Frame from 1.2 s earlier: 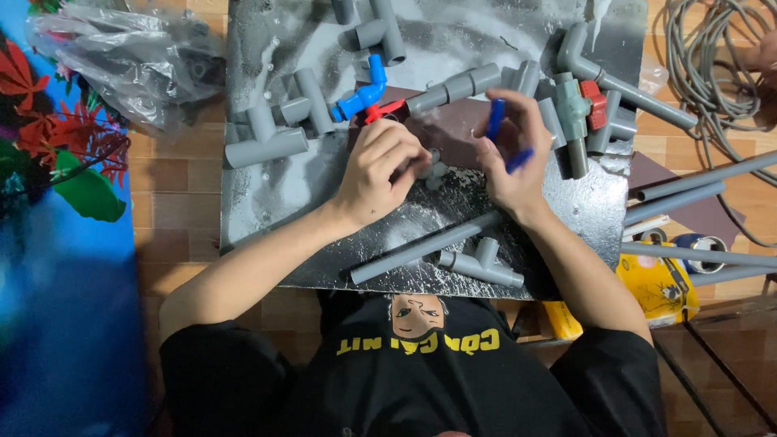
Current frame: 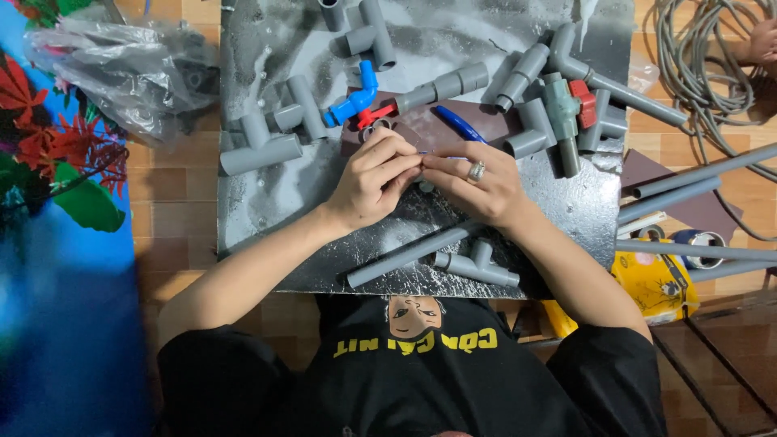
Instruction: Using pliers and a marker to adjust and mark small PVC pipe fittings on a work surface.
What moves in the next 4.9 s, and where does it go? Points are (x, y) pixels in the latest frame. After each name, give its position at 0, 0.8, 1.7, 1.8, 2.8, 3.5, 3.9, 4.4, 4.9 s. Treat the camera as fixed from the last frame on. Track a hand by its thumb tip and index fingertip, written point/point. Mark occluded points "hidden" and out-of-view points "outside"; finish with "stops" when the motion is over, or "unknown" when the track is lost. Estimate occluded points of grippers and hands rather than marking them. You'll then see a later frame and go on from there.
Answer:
left hand: (420, 162)/(425, 162) (437, 184)/(436, 169) (432, 180)/(431, 174) (429, 175)/(434, 168) (413, 150)/(430, 147) (425, 166)/(430, 154) (407, 148)/(420, 153) (411, 146)/(418, 150) (430, 185)/(416, 167)
right hand: (432, 169)/(426, 174) (438, 161)/(432, 155) (444, 164)/(442, 166) (447, 156)/(447, 158) (689, 15)/(695, 15) (482, 158)/(476, 144) (468, 145)/(461, 141) (477, 133)/(477, 132) (457, 161)/(462, 149)

